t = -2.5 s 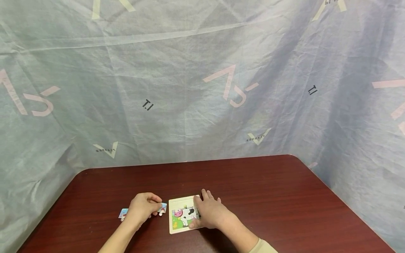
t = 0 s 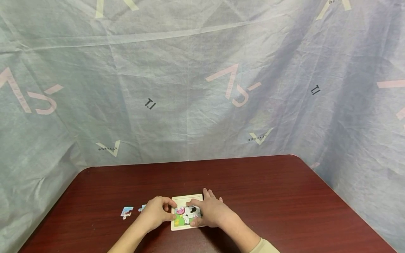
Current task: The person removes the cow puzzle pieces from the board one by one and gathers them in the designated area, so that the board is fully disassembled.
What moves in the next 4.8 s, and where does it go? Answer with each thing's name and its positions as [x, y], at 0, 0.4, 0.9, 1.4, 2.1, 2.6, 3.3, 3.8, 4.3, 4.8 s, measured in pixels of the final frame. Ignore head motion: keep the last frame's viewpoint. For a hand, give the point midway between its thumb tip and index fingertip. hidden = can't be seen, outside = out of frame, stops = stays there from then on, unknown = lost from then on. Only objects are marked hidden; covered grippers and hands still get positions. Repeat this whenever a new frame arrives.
pink cow face puzzle piece: [180, 211] [180, 210] [180, 211] [180, 210] [178, 208] [172, 208] [152, 212] [142, 215] [130, 220] [124, 224]
left hand: [178, 213] [178, 213] [178, 213] [178, 209] [177, 206] [170, 206] [152, 209] [141, 211] [129, 215] [124, 220]

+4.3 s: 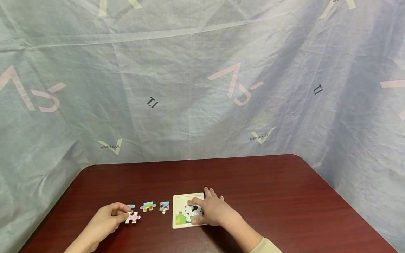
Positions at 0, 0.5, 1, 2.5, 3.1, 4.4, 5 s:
pink cow face puzzle piece: [132, 218] [126, 222] [125, 224] hidden [125, 225] stops
left hand: [131, 213] [126, 217] [125, 219] [155, 210] [172, 208] [189, 208] [190, 211]

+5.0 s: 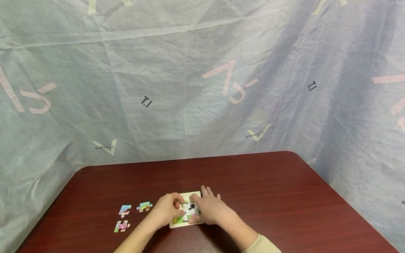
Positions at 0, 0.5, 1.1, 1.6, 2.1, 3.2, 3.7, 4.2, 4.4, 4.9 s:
white cow body puzzle piece: [187, 208] [187, 208] [187, 208] [187, 207] [186, 208] [164, 208] [154, 213] [145, 220] [143, 220] [141, 222]
left hand: [187, 210] [187, 210] [186, 209] [187, 208] [186, 204] [163, 206] [153, 210] [145, 216] [143, 217] [140, 217]

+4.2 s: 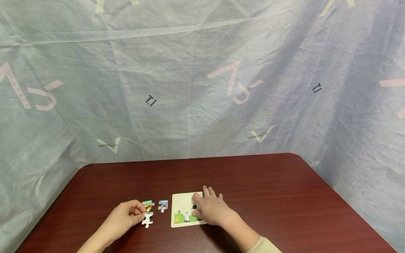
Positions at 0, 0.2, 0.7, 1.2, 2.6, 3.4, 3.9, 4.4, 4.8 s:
left hand: [147, 215] [145, 216] [143, 216] [143, 214] [187, 205] [197, 210] [197, 210] [198, 206] [198, 205]

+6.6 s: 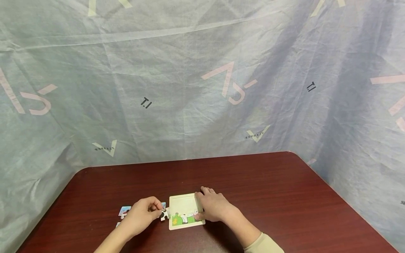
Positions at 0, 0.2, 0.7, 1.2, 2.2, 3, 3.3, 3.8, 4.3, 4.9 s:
black-spotted cow rear puzzle piece: [165, 214] [160, 217] [157, 221] [158, 222] hidden hidden hidden hidden hidden hidden
left hand: [164, 211] [160, 213] [157, 218] [157, 217] [172, 218] [180, 219] [180, 219] [180, 218] [180, 214] [177, 211]

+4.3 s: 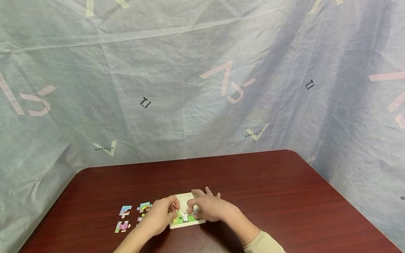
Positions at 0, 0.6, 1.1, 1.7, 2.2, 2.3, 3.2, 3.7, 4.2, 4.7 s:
green and yellow corner puzzle piece: [177, 217] [175, 217] [169, 218] [157, 221] [141, 226] [139, 228] [122, 239] [117, 242] stops
left hand: [180, 212] [177, 210] [171, 210] [158, 213] [145, 218] [143, 220] [127, 230] [123, 232] [123, 231] [135, 228]

